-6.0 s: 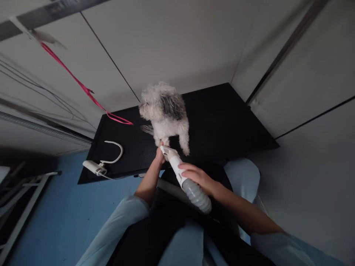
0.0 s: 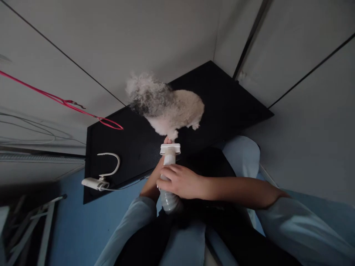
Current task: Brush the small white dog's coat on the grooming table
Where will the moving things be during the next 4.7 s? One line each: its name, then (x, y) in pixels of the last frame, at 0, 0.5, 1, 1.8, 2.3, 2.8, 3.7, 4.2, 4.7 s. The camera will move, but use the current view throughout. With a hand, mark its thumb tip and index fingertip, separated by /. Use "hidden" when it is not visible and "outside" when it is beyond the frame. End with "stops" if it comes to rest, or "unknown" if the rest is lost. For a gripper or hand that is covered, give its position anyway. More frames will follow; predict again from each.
white grooming brush with grey hose: (169, 162) (170, 163) (172, 164) (181, 150) (193, 136) (195, 137) (191, 148) (186, 151) (185, 158)
small white dog: hidden hidden (175, 111) (180, 105) (184, 104) (188, 103) (187, 108) stops
right hand: (165, 182)/(159, 182) (170, 183)/(166, 183) (171, 185)/(167, 184) (184, 173)/(177, 170) (194, 160)/(202, 146) (200, 153)/(213, 140) (197, 161)/(206, 148) (190, 176)/(184, 166) (190, 174)/(183, 173)

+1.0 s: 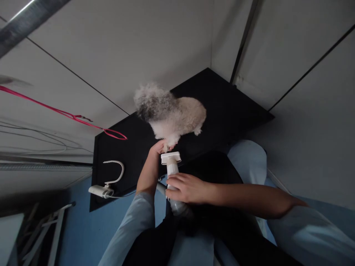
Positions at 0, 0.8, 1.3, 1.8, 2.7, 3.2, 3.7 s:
white grooming brush with grey hose: (172, 169) (180, 155) (191, 142) (193, 143) (190, 153) (185, 156) (185, 163)
small white dog: (175, 117) (179, 111) (183, 110) (187, 109) (186, 114) stops
left hand: (171, 138)/(174, 142) (170, 133)/(169, 134) unknown
right hand: (172, 190)/(168, 189) (183, 179)/(177, 176) (193, 165)/(199, 151) (199, 158)/(210, 145) (196, 166)/(205, 152) (190, 182)/(184, 171) (190, 180)/(183, 179)

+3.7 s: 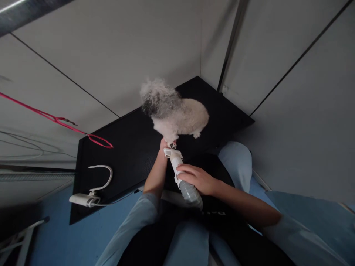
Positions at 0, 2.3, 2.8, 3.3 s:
white grooming brush with grey hose: (177, 164) (184, 132) (178, 119) (189, 133)
left hand: (169, 133)/(170, 135) (166, 144)/(169, 150) unknown
right hand: (182, 180)/(176, 179) (182, 151)/(177, 147) (168, 143)/(161, 137) (187, 151)/(181, 146)

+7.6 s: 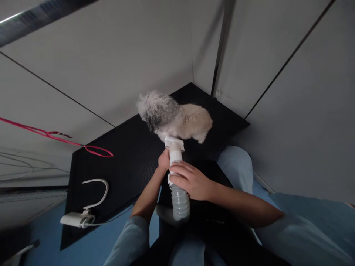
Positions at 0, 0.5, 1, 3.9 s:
white grooming brush with grey hose: (176, 156) (182, 161) (182, 165) (208, 133)
small white dog: hidden (180, 122) (184, 119) (195, 86)
right hand: (175, 185)/(168, 178) (183, 189)/(177, 186) (186, 191)/(182, 191) (204, 156)/(199, 151)

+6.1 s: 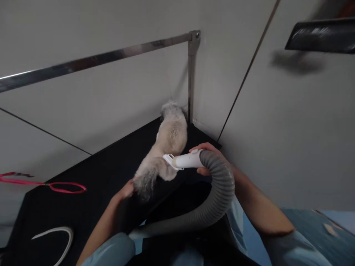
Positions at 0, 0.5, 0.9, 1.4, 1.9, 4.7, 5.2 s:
white grooming brush with grey hose: (185, 160) (176, 142) (187, 131) (201, 116) (215, 124) (186, 132) (189, 156)
small white dog: hidden hidden (166, 144) (179, 151) (181, 148) hidden hidden
right hand: (198, 165)/(197, 147) (187, 145)/(192, 133) unknown

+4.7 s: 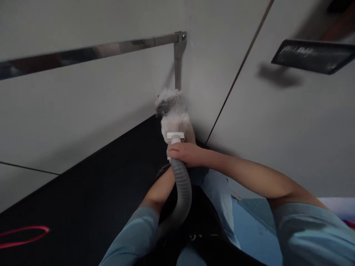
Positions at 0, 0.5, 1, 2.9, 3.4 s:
white grooming brush with grey hose: (176, 141) (181, 168) (189, 173) hidden hidden
small white dog: hidden hidden (171, 126) hidden (160, 147)
right hand: (174, 155)/(169, 153) (182, 191)/(175, 186) (195, 189)/(194, 174) unknown

